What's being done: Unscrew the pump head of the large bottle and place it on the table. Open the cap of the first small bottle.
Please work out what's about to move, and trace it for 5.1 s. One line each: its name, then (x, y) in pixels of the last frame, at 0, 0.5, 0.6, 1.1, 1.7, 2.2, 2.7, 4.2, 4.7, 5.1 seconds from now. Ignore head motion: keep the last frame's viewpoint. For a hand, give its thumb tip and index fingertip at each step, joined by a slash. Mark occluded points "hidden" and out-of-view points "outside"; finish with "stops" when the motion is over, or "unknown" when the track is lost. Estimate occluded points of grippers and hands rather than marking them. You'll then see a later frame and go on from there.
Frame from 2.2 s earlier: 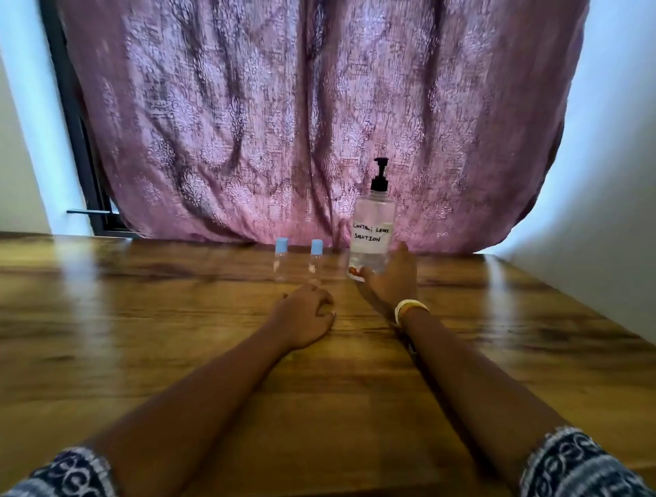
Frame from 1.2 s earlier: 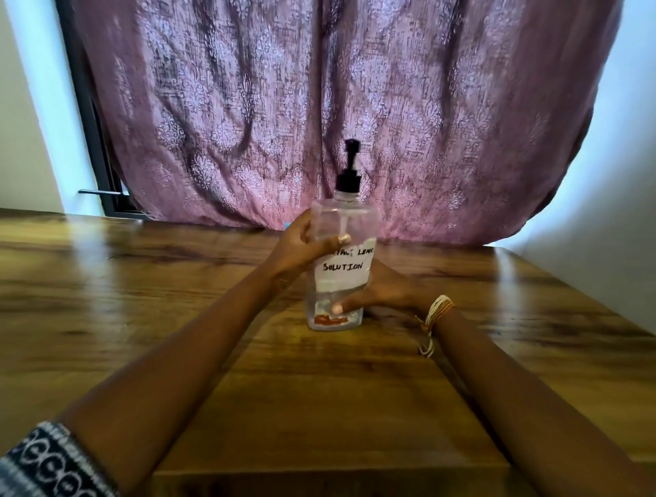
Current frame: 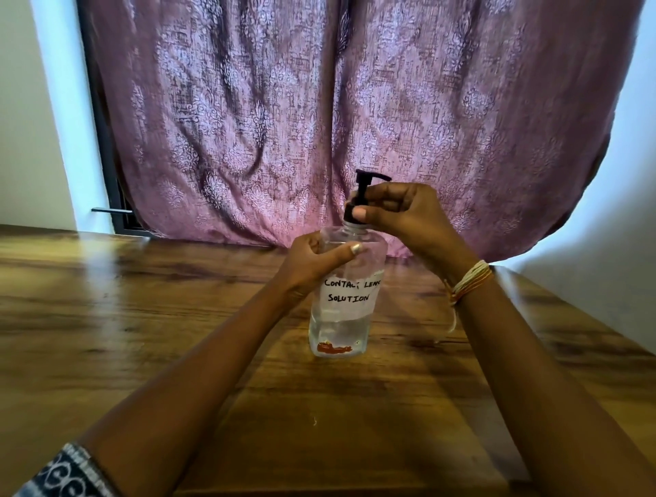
black pump head with tube: (357, 209) (356, 206) (356, 206) (357, 204) (358, 201) (355, 201) (357, 196) (465, 302) (459, 314) (458, 315)
left hand: (360, 250)/(360, 239) (355, 248)/(359, 239) (355, 248)/(359, 238) (358, 246)/(358, 238) (356, 248)/(358, 241) (356, 243)/(347, 223) (371, 231)/(339, 201) (357, 336)/(331, 268) (350, 349)/(320, 273) (351, 350)/(324, 277)
right hand: (354, 218)/(356, 200) (347, 217)/(346, 195) (342, 214)/(344, 193) (336, 212)/(349, 190) (341, 209)/(348, 186) (340, 214)/(347, 191) (350, 198)/(359, 179) (463, 295)/(455, 297) (448, 305)/(467, 315) (409, 310)/(416, 295)

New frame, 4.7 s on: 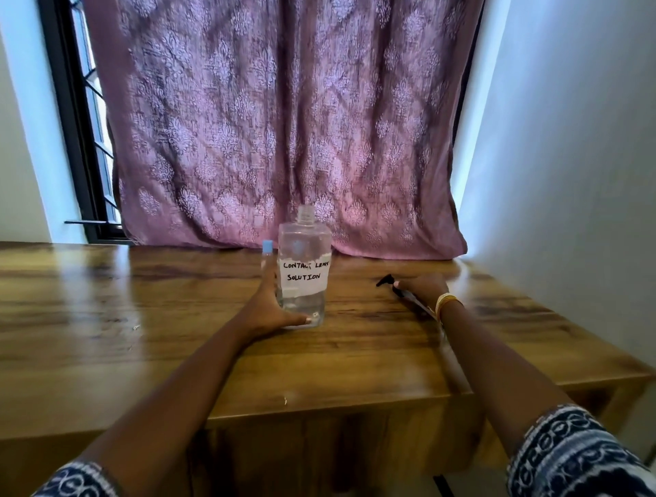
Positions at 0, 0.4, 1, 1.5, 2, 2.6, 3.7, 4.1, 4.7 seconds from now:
large clear labeled bottle: (303, 272) (303, 271) (332, 269) (371, 262) stops
small clear bottle: hidden hidden (296, 267) (296, 267) (296, 267) (290, 273) (293, 298) stops
small blue cap: hidden hidden (297, 247) (297, 247) (297, 247) (291, 257) (295, 273) stops
left hand: (310, 321)/(284, 263) (312, 322)/(287, 266) (320, 333)/(300, 270) (306, 323)/(305, 302) (279, 292)/(279, 285) (286, 276)/(280, 265) (296, 300)/(297, 293) (295, 305)/(294, 296) (293, 306)/(294, 295)
right hand: (393, 284)/(408, 291) (359, 289)/(365, 277) (331, 311)/(339, 279) (362, 297)/(387, 276) (297, 291)/(302, 276) (282, 280)/(285, 277) (291, 280)/(285, 267) (292, 284)/(287, 257) (292, 282)/(288, 256)

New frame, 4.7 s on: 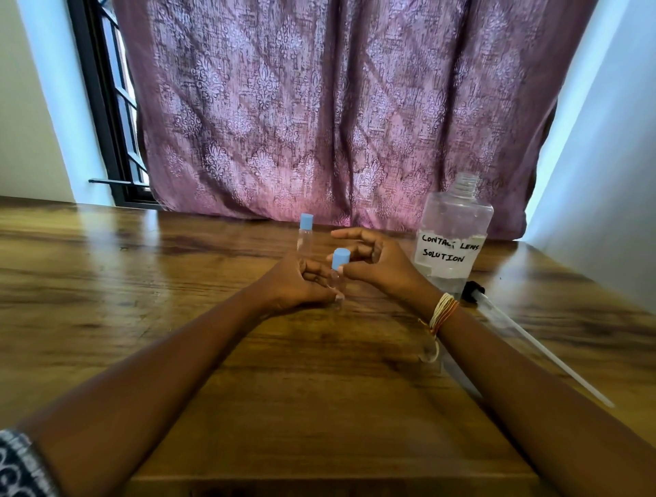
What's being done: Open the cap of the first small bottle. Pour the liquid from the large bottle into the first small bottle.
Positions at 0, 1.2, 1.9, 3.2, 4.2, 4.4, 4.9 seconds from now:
large clear labeled bottle: (449, 246) (449, 246) (442, 250) (402, 253) (407, 245) stops
small blue cap: (340, 259) (351, 277) (354, 276) hidden hidden hidden hidden
left hand: (336, 301)/(337, 286) (340, 304)/(340, 285) (351, 294)/(356, 280) (348, 282)/(355, 274) stops
right hand: (337, 271)/(333, 236) (361, 294)/(364, 271) (440, 214)/(458, 200) (362, 271)/(372, 230) (368, 261)/(370, 232) stops

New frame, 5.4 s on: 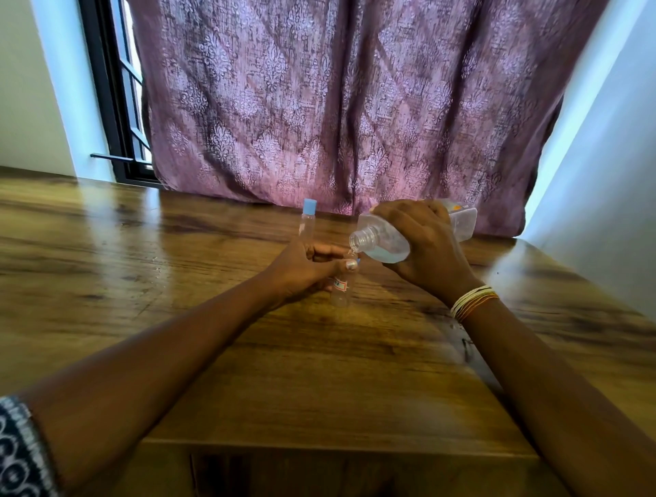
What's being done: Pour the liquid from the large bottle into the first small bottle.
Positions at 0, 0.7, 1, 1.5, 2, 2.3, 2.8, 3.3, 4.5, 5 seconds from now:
large clear labeled bottle: (411, 232) (412, 231) (413, 230) (413, 229) (414, 229) (413, 229) (413, 228) (413, 228) (420, 228) (426, 223)
right hand: (370, 248)/(376, 214) (370, 247)/(376, 214) (370, 247)/(376, 214) (370, 246)/(375, 214) (371, 246)/(376, 214) (371, 246)/(376, 214) (372, 244)/(376, 212) (371, 245)/(377, 213) (414, 199)/(418, 189) (431, 189)/(476, 167)

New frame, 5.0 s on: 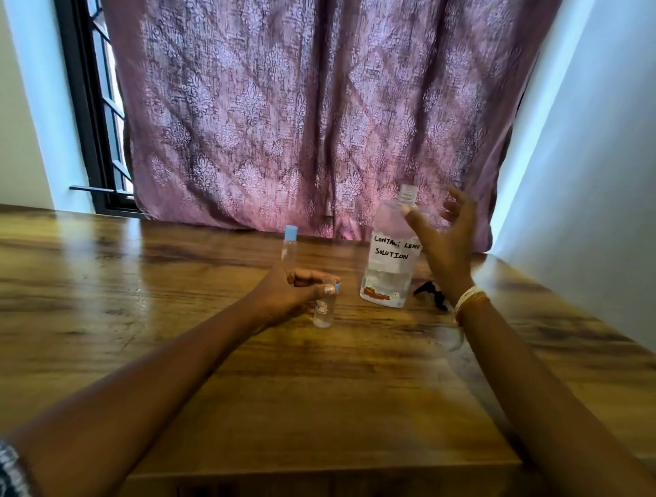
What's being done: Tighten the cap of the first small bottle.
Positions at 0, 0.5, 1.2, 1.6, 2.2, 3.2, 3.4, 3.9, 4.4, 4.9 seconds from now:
small clear bottle: (325, 306) (323, 307) (322, 306) (323, 307) (324, 309) (321, 307) (321, 308) (321, 309) (322, 305) (328, 286)
small blue cap: (337, 286) (340, 281) (344, 273) (331, 271) (331, 273) (328, 276) (327, 277) (326, 279) (327, 274) (333, 261)
left hand: (330, 290)/(336, 281) (326, 294)/(334, 285) (324, 294)/(332, 286) (329, 299)/(334, 288) (324, 307)/(331, 296) (325, 309)/(329, 296) (325, 310)/(329, 295) (331, 311)/(327, 294) (329, 306)/(329, 290) (287, 279)/(285, 279)
right hand: (402, 214)/(441, 193) (334, 302)/(317, 287) (340, 273)/(327, 270) (326, 275)/(334, 264) (319, 282)/(322, 270) (323, 284)/(318, 255) (319, 287)/(314, 252) (329, 286)/(317, 255) (321, 282)/(323, 263) (330, 265)/(327, 248)

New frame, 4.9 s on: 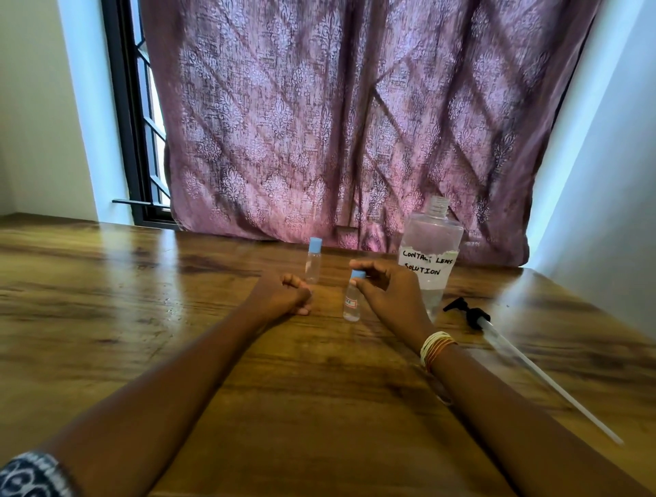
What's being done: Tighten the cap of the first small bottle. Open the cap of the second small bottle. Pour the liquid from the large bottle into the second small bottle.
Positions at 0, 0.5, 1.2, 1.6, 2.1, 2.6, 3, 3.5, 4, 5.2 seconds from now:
large clear labeled bottle: (426, 262) (426, 262) (426, 262) (426, 262) (426, 262) (426, 262) (426, 262) (426, 262) (426, 262) (407, 286)
small clear bottle: (313, 268) (311, 264) (325, 311) (334, 321) (336, 323) (335, 324) (335, 320) (331, 313) (331, 314) (342, 336)
small blue cap: (315, 245) (314, 244) (331, 285) (339, 291) (341, 293) (342, 291) (354, 277) (356, 319) stops
left hand: (310, 293)/(309, 293) (324, 263)/(315, 261) (338, 324)/(334, 310) (344, 333)/(343, 327) (346, 338)/(344, 325) (346, 339)/(346, 326) (343, 335)/(342, 317) (340, 330)/(337, 311) (336, 326)/(335, 304) (347, 315)/(354, 307)
right hand: (354, 280)/(351, 263) (347, 307)/(355, 252) (359, 290)/(362, 298) (325, 301)/(329, 286) (338, 299)/(332, 268) (331, 303)/(338, 267) (351, 284)/(354, 269) (349, 326)/(346, 297) (430, 238)/(450, 235) (377, 302)/(378, 261)

